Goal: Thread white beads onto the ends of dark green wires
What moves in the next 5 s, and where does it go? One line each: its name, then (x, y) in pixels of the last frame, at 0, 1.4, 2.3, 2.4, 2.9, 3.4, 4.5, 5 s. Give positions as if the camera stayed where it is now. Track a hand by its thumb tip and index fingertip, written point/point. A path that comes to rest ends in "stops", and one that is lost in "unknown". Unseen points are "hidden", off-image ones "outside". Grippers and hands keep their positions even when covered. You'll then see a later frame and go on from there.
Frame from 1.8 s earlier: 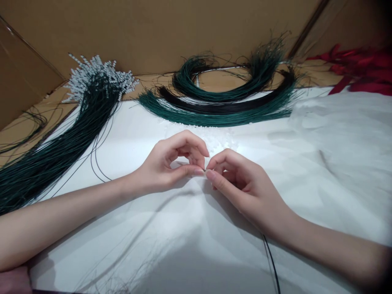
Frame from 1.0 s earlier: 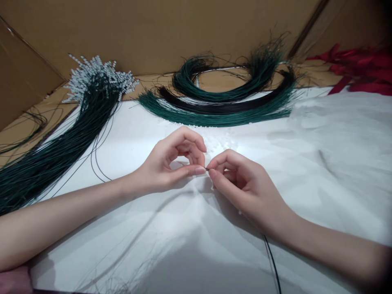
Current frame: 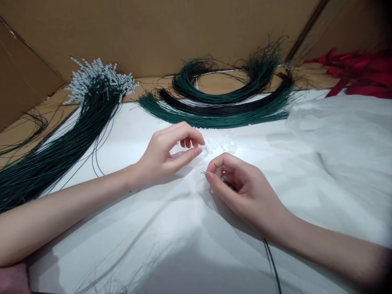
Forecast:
left hand: (203, 154)/(203, 149) (201, 176)/(199, 159) (201, 177)/(201, 161) (201, 177)/(201, 161) (199, 176)/(201, 160) (200, 178)/(203, 164) (203, 177)/(209, 167) (202, 176)/(207, 166)

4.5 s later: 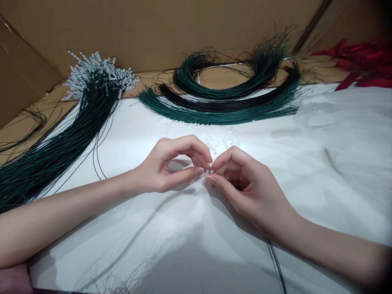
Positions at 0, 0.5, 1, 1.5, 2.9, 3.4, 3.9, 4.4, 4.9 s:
left hand: (205, 176)/(212, 166) (205, 174)/(210, 164) (205, 178)/(207, 160) (203, 172)/(206, 157) (202, 175)/(206, 159) (203, 174)/(210, 164) (204, 176)/(215, 175) (210, 155)/(209, 158) (218, 164)/(205, 175)
right hand: (210, 177)/(216, 175) (207, 177)/(212, 177) (209, 178)/(208, 181) (208, 177)/(209, 181) (208, 180)/(208, 178) (210, 176)/(209, 181) (210, 178)/(216, 185) (211, 172)/(216, 179) (210, 171)/(215, 177)

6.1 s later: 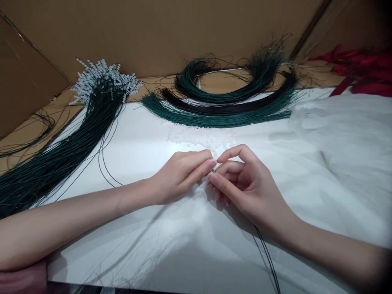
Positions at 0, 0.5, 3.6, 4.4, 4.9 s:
pair of dark green wires: (262, 241) (254, 236) hidden hidden hidden
left hand: (215, 164)/(203, 179) (198, 150)/(187, 168) (186, 106)/(186, 110) (185, 102)/(183, 104) (183, 104)/(180, 108)
right hand: (210, 172)/(222, 165) (209, 167)/(220, 192) unknown

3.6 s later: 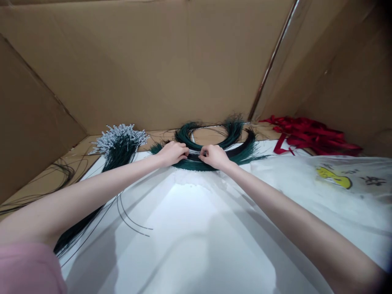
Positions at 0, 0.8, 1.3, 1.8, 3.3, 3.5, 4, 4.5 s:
pair of dark green wires: hidden hidden hidden (191, 160) (205, 159) (207, 159) (210, 158) (210, 152)
left hand: (186, 156)/(186, 157) (186, 154)/(184, 155) (185, 156)/(182, 157) (186, 161)/(183, 162) (197, 161)/(198, 163) (197, 160)/(198, 162) (202, 159)/(202, 160) (196, 159)/(189, 172)

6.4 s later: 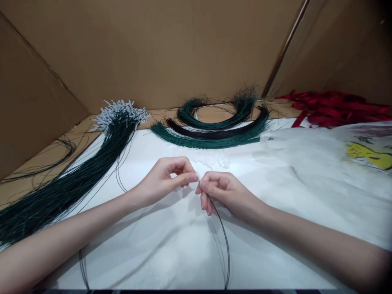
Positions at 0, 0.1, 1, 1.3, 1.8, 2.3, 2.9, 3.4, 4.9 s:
left hand: (199, 176)/(191, 183) (200, 178)/(193, 184) (198, 170)/(194, 177) (200, 173)/(198, 177) (201, 177)/(198, 182) (203, 180)/(201, 185) (201, 175)/(194, 186) (203, 180)/(196, 189) (197, 185)/(194, 183)
right hand: (198, 181)/(200, 195) (198, 182)/(200, 195) (199, 186)/(201, 196) (199, 186)/(203, 195) (204, 189)/(204, 197) (205, 191)/(203, 203) (197, 198)/(206, 198) (197, 190)/(203, 199) (195, 195)/(202, 201)

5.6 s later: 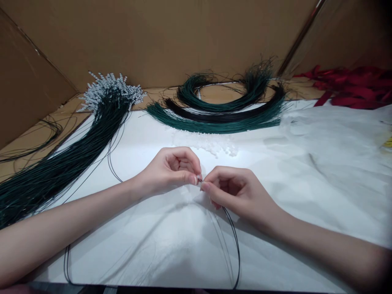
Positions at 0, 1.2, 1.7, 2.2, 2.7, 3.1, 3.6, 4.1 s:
left hand: (201, 181)/(199, 173) (202, 185)/(198, 179) (203, 185)/(199, 181) (202, 186)/(199, 175) (201, 185)/(198, 180) (202, 188)/(198, 181) (205, 190)/(204, 174) (204, 189)/(204, 174)
right hand: (198, 188)/(206, 197) (204, 191)/(210, 199) stops

